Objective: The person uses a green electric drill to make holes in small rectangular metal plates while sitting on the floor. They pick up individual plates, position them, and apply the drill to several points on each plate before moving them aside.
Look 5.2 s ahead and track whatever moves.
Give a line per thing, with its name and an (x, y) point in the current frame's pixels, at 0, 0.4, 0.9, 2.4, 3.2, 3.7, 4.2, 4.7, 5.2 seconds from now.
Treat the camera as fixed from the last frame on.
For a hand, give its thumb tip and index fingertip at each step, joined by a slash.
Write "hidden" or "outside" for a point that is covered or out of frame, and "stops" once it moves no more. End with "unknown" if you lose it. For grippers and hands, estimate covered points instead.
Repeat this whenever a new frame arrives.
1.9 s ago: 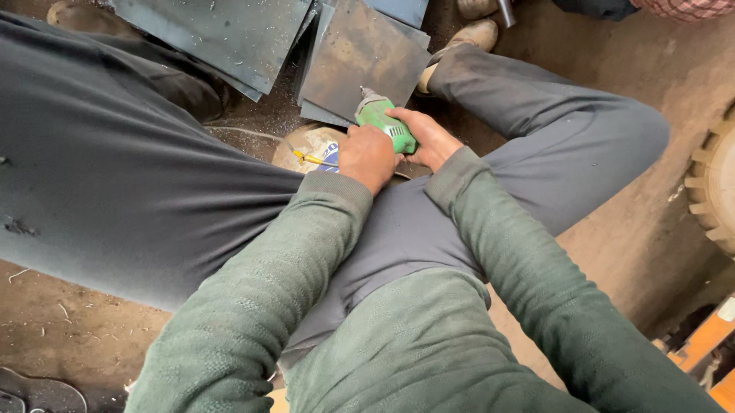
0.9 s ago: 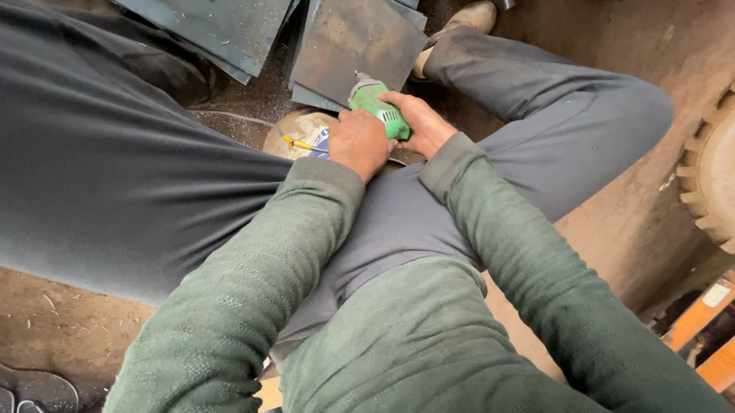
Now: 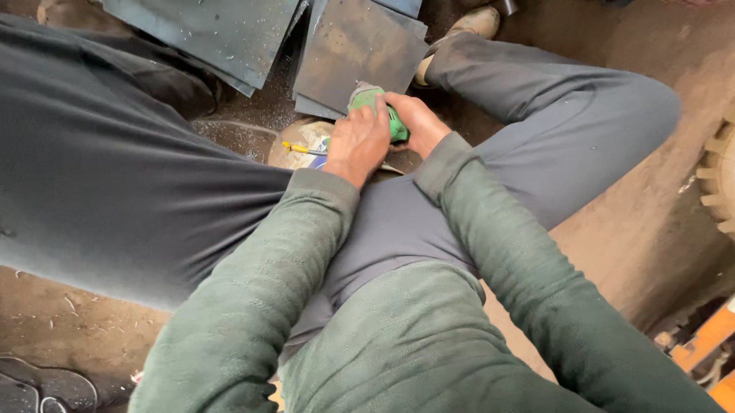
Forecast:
green electric drill: (374, 111) (373, 110) (375, 105) (385, 96) (380, 98) (377, 103) (376, 109) (373, 108) (372, 105)
left hand: (376, 125)/(376, 93) (388, 148)/(372, 96) (375, 136)/(375, 103) (396, 154)/(377, 122) (394, 157)/(375, 120) (394, 119)/(383, 122) (389, 126)/(385, 101) stops
right hand: (385, 94)/(377, 105) (397, 70)/(396, 76) (395, 82)/(395, 86) (396, 85)/(403, 92) (393, 87)/(400, 94) (404, 76)/(408, 86) (411, 73)/(407, 80) stops

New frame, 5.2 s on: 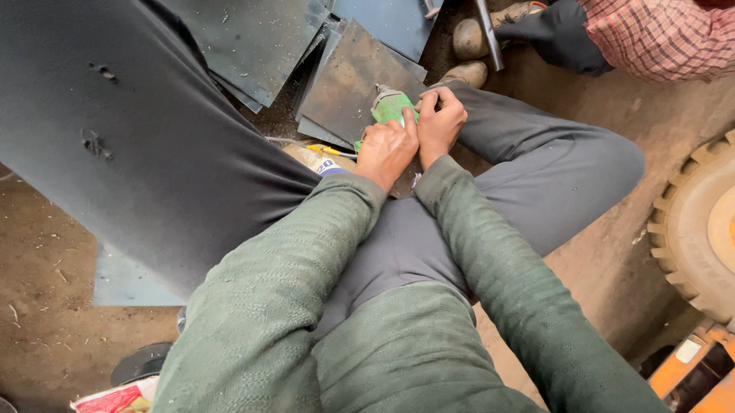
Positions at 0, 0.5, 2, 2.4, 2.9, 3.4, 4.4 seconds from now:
green electric drill: (393, 112) (394, 106) (401, 99) (405, 86) (405, 94) (402, 98) (400, 103)

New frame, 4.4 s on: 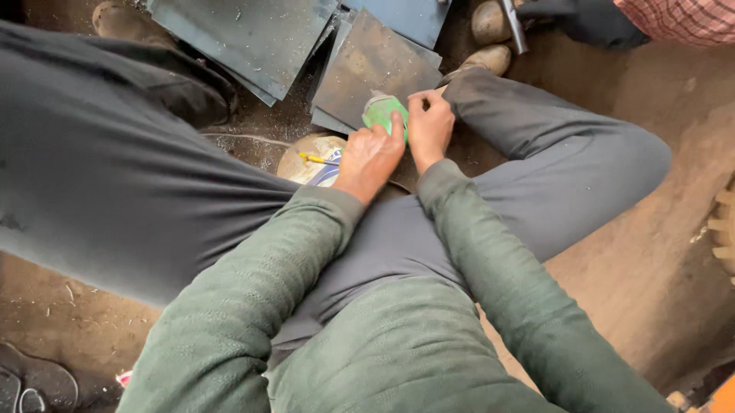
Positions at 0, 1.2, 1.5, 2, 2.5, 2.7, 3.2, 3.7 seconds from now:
green electric drill: (385, 117) (374, 114) (372, 115) (373, 113) (375, 121) (377, 115) (399, 95) (405, 92)
left hand: (384, 139)/(391, 112) (385, 134)/(383, 107) (381, 138)/(381, 108) (382, 134)/(381, 107) (367, 124)/(371, 105) (366, 122)/(372, 105) (393, 111)/(388, 94) (391, 118)/(390, 97)
right hand: (416, 98)/(414, 99) (391, 102)/(389, 94) (390, 102)/(387, 94) (390, 102)/(387, 94) (394, 105)/(391, 99) (401, 97)/(392, 88) (407, 68)/(407, 59) (398, 79)/(402, 79)

